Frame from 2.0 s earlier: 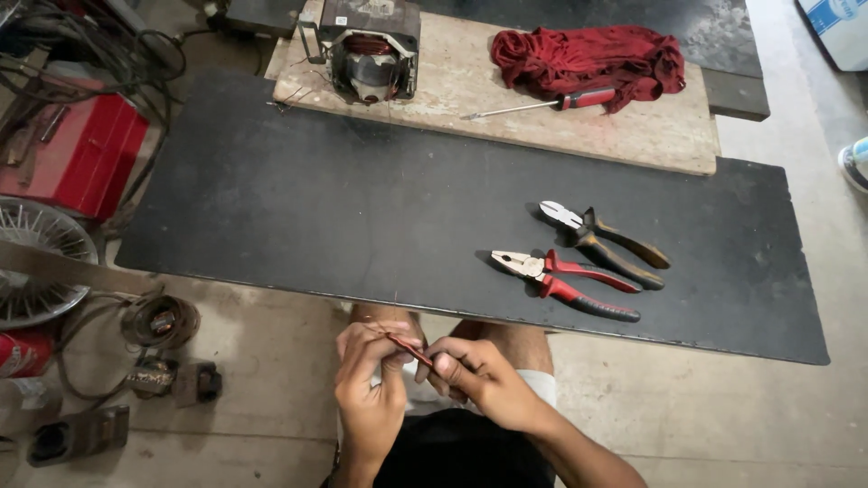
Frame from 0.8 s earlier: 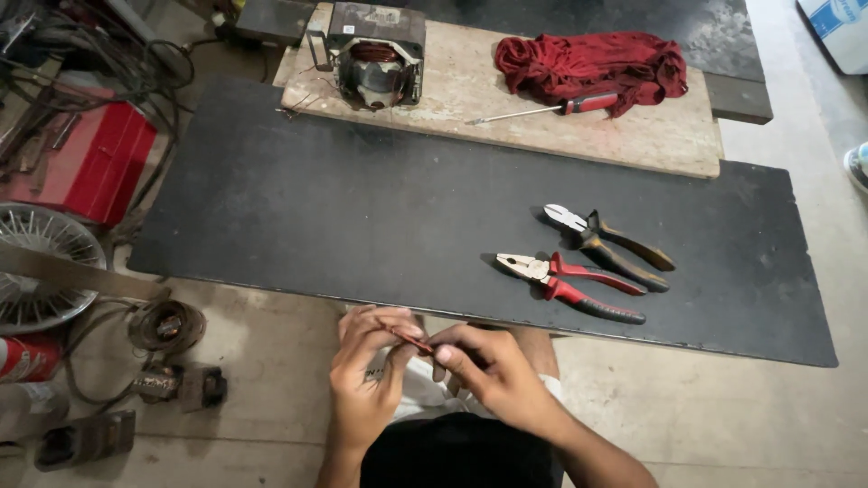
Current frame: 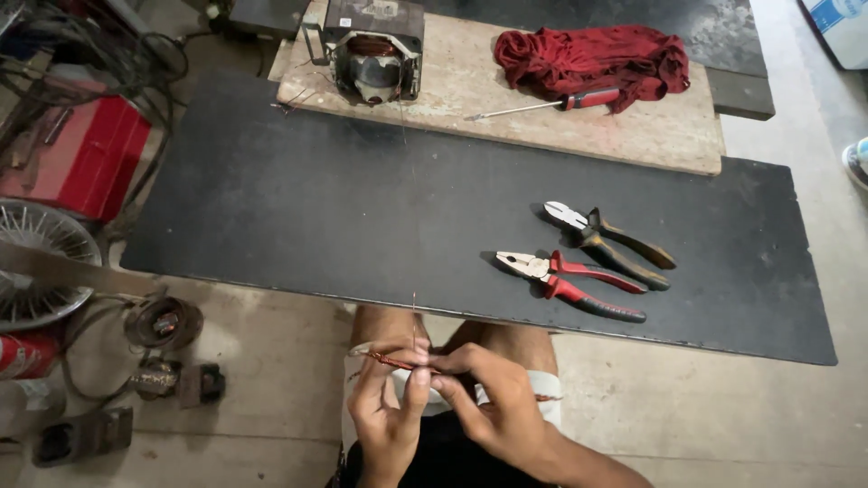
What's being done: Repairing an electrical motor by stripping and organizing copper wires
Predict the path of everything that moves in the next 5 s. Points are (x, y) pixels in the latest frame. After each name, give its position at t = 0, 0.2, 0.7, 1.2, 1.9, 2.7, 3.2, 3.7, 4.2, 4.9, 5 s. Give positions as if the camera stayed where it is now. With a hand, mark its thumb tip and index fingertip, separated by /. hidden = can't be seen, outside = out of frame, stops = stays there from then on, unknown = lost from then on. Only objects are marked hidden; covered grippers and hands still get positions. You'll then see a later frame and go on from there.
twisted copper wire bundle: (448, 374) (439, 380) (416, 380) (414, 382) (400, 375) (380, 345) (405, 326) (419, 288) (427, 302) (454, 365) (470, 396)
left hand: (429, 374)/(427, 363) (411, 377)/(414, 363) (387, 383)/(394, 369) (396, 385)/(402, 379) (388, 375)/(387, 368) (363, 342)/(369, 329) (391, 317)/(394, 301) (410, 280)/(414, 267) (421, 297)/(421, 282) (457, 361)/(459, 350) (480, 397)/(478, 387)
right hand: (436, 386)/(436, 371) (434, 399)/(429, 370) (561, 331)/(553, 308) (569, 310)/(556, 283) (548, 319)/(538, 297) (400, 132)/(428, 92) (395, 106)/(386, 86) (401, 96)/(396, 84) (390, 86)/(387, 83) (372, 121)/(364, 70) (363, 151)/(349, 98)

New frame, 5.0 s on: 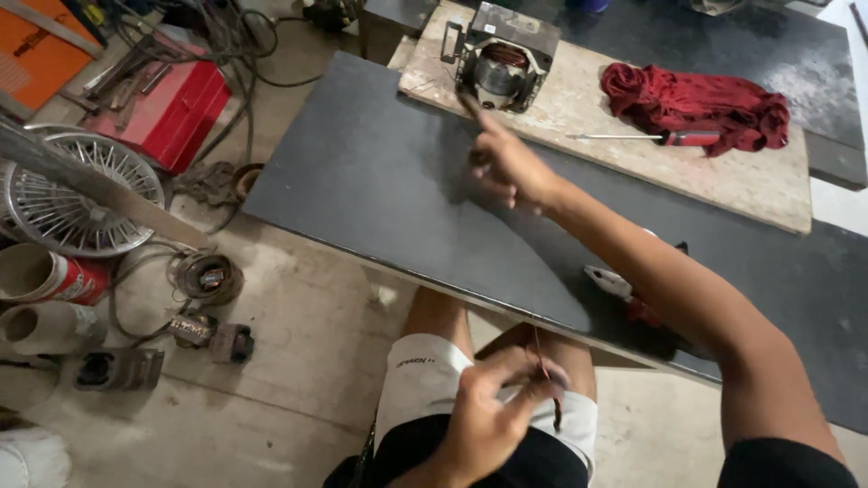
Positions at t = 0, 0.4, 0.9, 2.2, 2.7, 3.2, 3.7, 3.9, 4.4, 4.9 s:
twisted copper wire bundle: (552, 388) (546, 406) (538, 429) (558, 400) (550, 397) (552, 388) (542, 399) (541, 392) (545, 394) (545, 385)
left hand: (561, 391)/(562, 379) outside (534, 440)/(532, 423) (524, 388)/(527, 384) (519, 386)/(525, 391) (511, 383)/(519, 379) (514, 387)/(520, 383) (513, 382)/(516, 376) (508, 383)/(517, 383) (505, 381)/(511, 376)
right hand: (475, 142)/(467, 92) (468, 290)/(431, 234) (552, 472)/(546, 421) (536, 409)/(542, 387) (542, 403)/(530, 385) (531, 398)/(538, 384) (536, 403)/(527, 396) (521, 408)/(530, 380) (531, 396)/(522, 387) (524, 396)/(531, 373)

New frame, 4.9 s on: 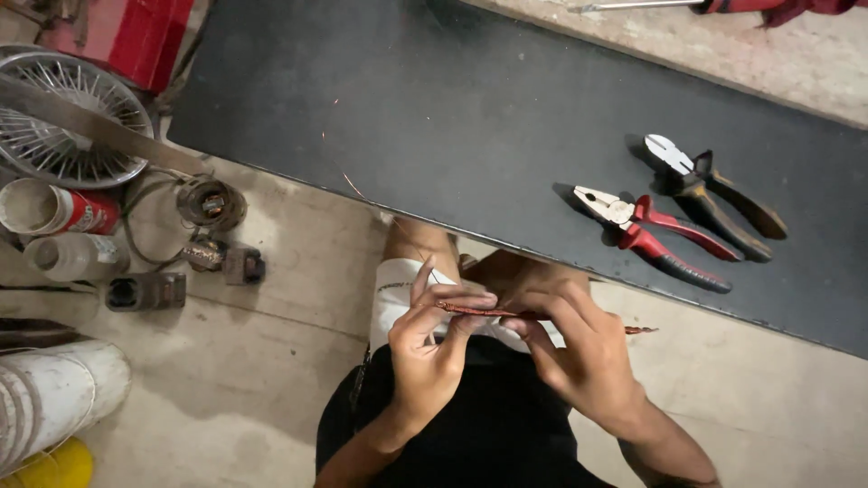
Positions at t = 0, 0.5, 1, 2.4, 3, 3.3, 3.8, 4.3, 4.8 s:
twisted copper wire bundle: (532, 317) (528, 327) (553, 327) (509, 341) (503, 337) (514, 333) (518, 327) (513, 332) (500, 323)
left hand: (486, 314)/(491, 309) (491, 324)/(492, 321) (490, 345)/(483, 331) (494, 333)/(494, 322) (480, 320)/(469, 318) (485, 329)/(483, 317) (499, 327)/(483, 320) (480, 323)/(490, 313) (479, 315)/(473, 307)
right hand: (511, 326)/(517, 304) (524, 334)/(511, 324) (538, 340)/(525, 322) (517, 329)/(497, 340) (502, 343)/(499, 334) (508, 336)/(495, 328) (505, 338)/(501, 321) (511, 337)/(497, 320) (491, 339)/(493, 311)

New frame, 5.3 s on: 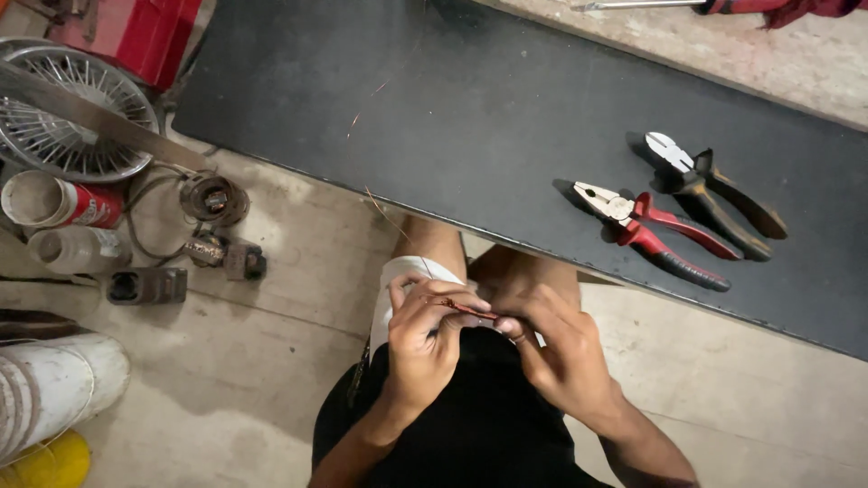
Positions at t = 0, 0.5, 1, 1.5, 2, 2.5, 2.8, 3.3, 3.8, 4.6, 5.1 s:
twisted copper wire bundle: (513, 323) (514, 321) (504, 327) (515, 322) (515, 311) (523, 311) (520, 319) (515, 315) (517, 321) (513, 312) (508, 348)
left hand: (477, 313)/(486, 309) (476, 306)/(474, 296) (465, 307)/(472, 307) (474, 314)/(473, 310) (484, 309)/(481, 296) (487, 311)/(490, 301) (490, 318)/(492, 308) (478, 305)/(480, 302) (480, 308)/(487, 305) (474, 306)/(483, 304) (483, 326)/(494, 326)
right hand: (504, 327)/(496, 315) (491, 330)/(495, 305) (501, 333)/(489, 322) (506, 332)/(497, 320) (509, 316)/(498, 304) (507, 320)/(514, 306) (509, 321)/(502, 314) (494, 329)/(503, 303) (505, 326)/(496, 317) (495, 321)/(496, 308) (505, 336)/(496, 360)

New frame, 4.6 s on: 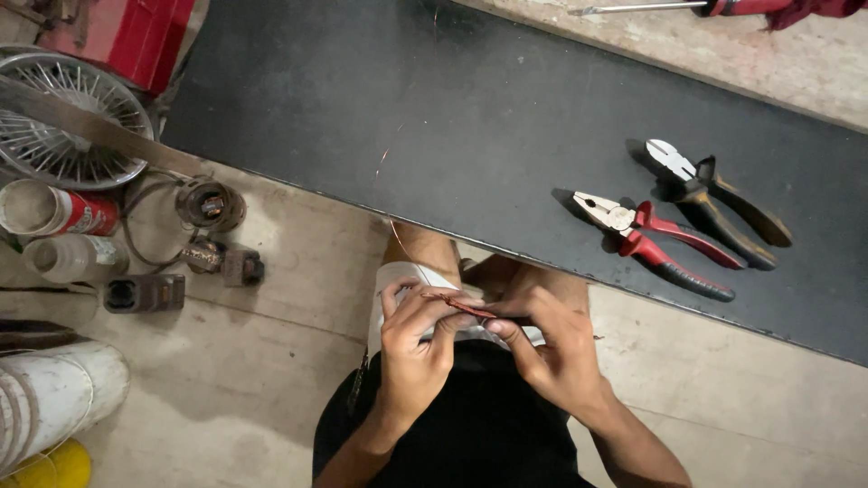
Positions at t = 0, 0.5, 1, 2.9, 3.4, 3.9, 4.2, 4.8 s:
twisted copper wire bundle: (507, 320) (503, 356) (511, 330) hidden hidden hidden (474, 300) (516, 367)
left hand: (468, 314)/(477, 312) (477, 334)/(488, 335) (475, 321)/(483, 315) unknown
right hand: (490, 329)/(490, 315) (500, 343)/(491, 368) (493, 336)/(492, 323) outside outside outside (560, 307)/(549, 282) (508, 371)/(519, 358)

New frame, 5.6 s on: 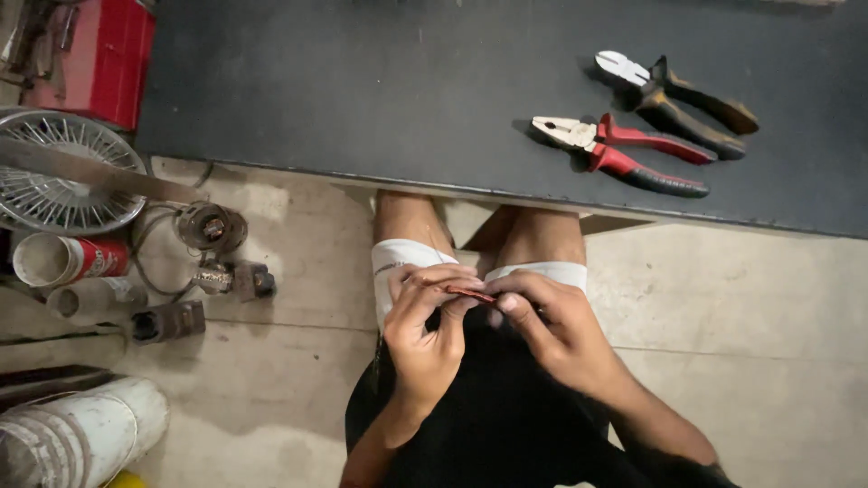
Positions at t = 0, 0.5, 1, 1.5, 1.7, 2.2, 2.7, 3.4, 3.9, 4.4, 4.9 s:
twisted copper wire bundle: (502, 302) (505, 285) (495, 299) (503, 285) (498, 290) (498, 295) (494, 286) (495, 290) (501, 277) (504, 281) (510, 279)
left hand: (479, 294)/(481, 287) (469, 277)/(477, 272) (478, 282)/(485, 277) (478, 274)/(482, 270) (474, 274)/(478, 274) (479, 288)/(482, 287) (482, 279)/(469, 276) (474, 282)/(470, 273) (475, 281)/(472, 266) (467, 281)/(469, 268) (461, 282)/(461, 265)
right hand: (499, 307)/(484, 296) (496, 293)/(491, 276) (498, 296)/(491, 321) (490, 299)/(497, 288) (492, 303)/(487, 294) (498, 298)/(487, 307) (488, 297)/(486, 287) (496, 284)/(482, 301) (490, 285)/(498, 273) (483, 289)/(483, 273) (489, 286)/(485, 277)

